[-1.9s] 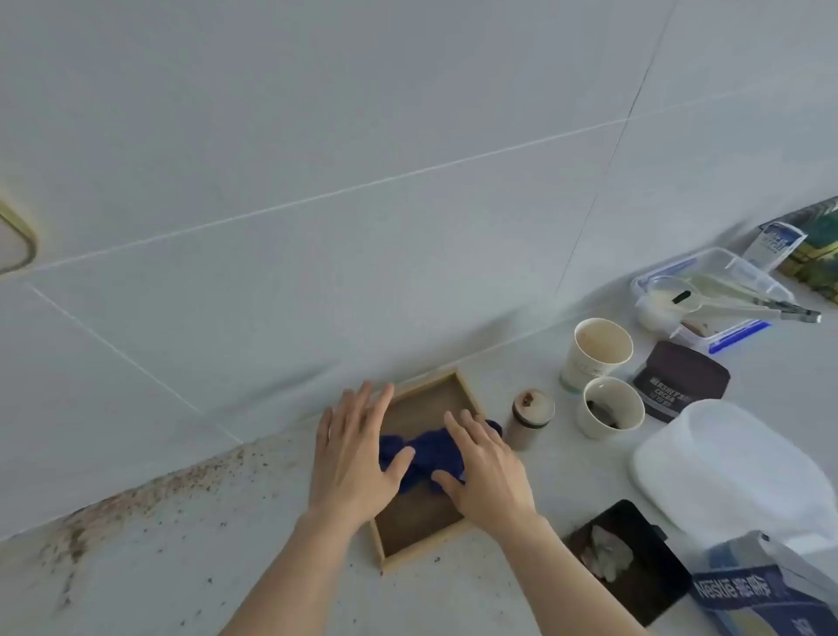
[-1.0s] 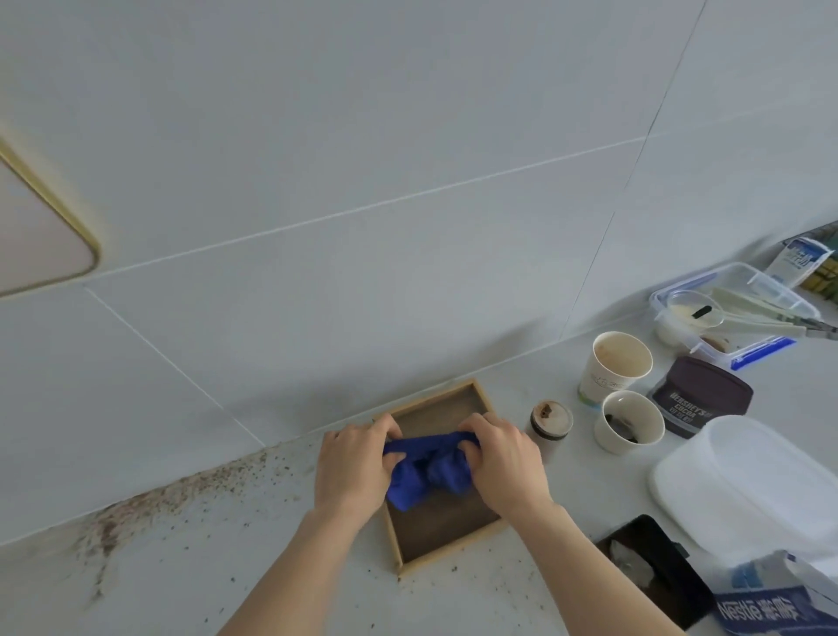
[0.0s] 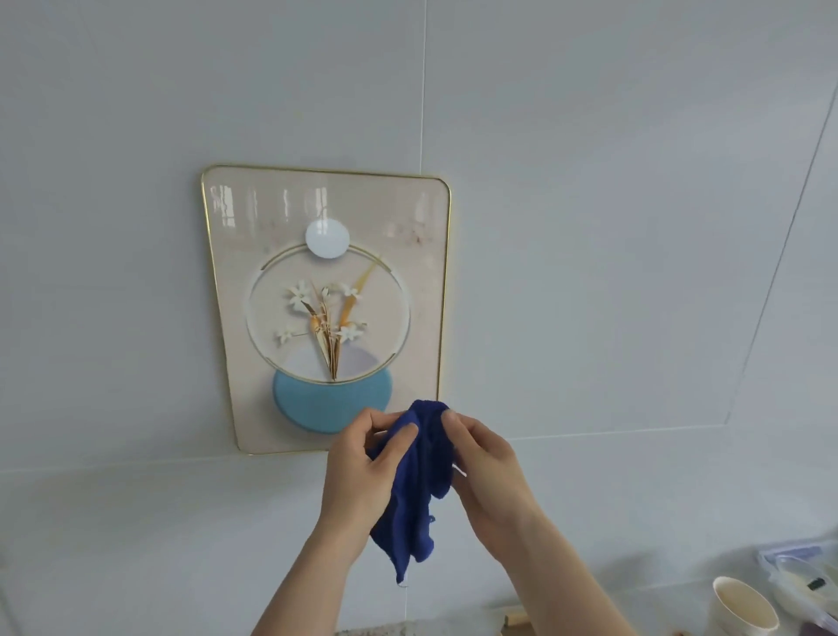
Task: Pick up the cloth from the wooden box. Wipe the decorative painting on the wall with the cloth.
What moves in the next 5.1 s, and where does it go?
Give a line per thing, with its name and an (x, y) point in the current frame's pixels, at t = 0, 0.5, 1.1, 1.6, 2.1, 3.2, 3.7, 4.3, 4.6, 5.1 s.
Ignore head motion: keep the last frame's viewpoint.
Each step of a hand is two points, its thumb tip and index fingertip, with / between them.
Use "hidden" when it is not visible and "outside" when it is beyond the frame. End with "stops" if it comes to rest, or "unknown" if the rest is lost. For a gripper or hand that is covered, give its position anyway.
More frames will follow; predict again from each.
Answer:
blue cloth: (414, 483) (437, 480) (413, 283) (405, 341) (399, 438) (414, 426) (414, 207) (386, 242) (401, 251) (419, 279)
left hand: (408, 428)/(404, 432) (384, 403)/(385, 402) (366, 320)/(363, 280) (368, 322)/(362, 280) (362, 324)/(363, 282) stops
right hand: (447, 419)/(430, 429) (451, 445)/(447, 443) (426, 305)/(421, 267) (418, 358)/(407, 335) (440, 472)/(407, 441) (439, 450)/(412, 420) (433, 236)/(431, 187) (406, 266)/(393, 239) (425, 268)/(413, 246) (439, 299)/(432, 281)

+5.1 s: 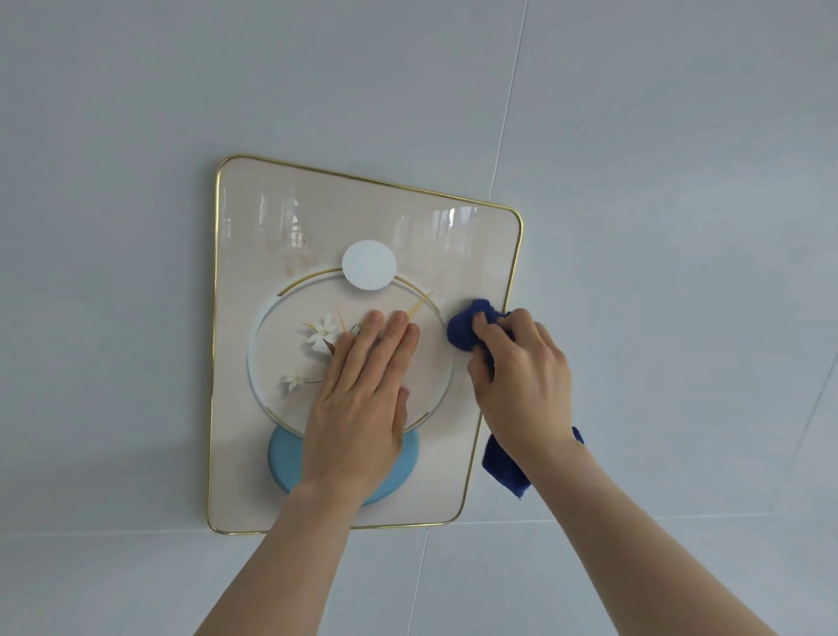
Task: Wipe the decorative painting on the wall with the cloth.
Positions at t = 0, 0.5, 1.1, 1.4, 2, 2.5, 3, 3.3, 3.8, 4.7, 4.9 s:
blue cloth: (477, 329) (506, 347) (351, 216) (310, 222) (295, 298) (318, 387) (364, 433) (394, 358) (280, 271) outside outside
left hand: (394, 383)/(402, 324) (350, 358)/(349, 316) (291, 353)/(211, 262) (290, 353)/(210, 264) (293, 356)/(207, 264) (301, 401)/(209, 267) (291, 424)/(208, 268) (290, 423)/(207, 267) (289, 420)/(201, 263) (393, 575)/(399, 499) outside/(456, 615)
right hand: (492, 353)/(486, 330) (495, 304)/(480, 272) (363, 236)/(364, 204) (325, 248)/(311, 207) (310, 314)/(293, 288) (348, 395)/(325, 379) (396, 461)/(363, 430) (397, 360)/(393, 329) (312, 304)/(281, 264) (404, 582)/(438, 549) outside/(496, 603)

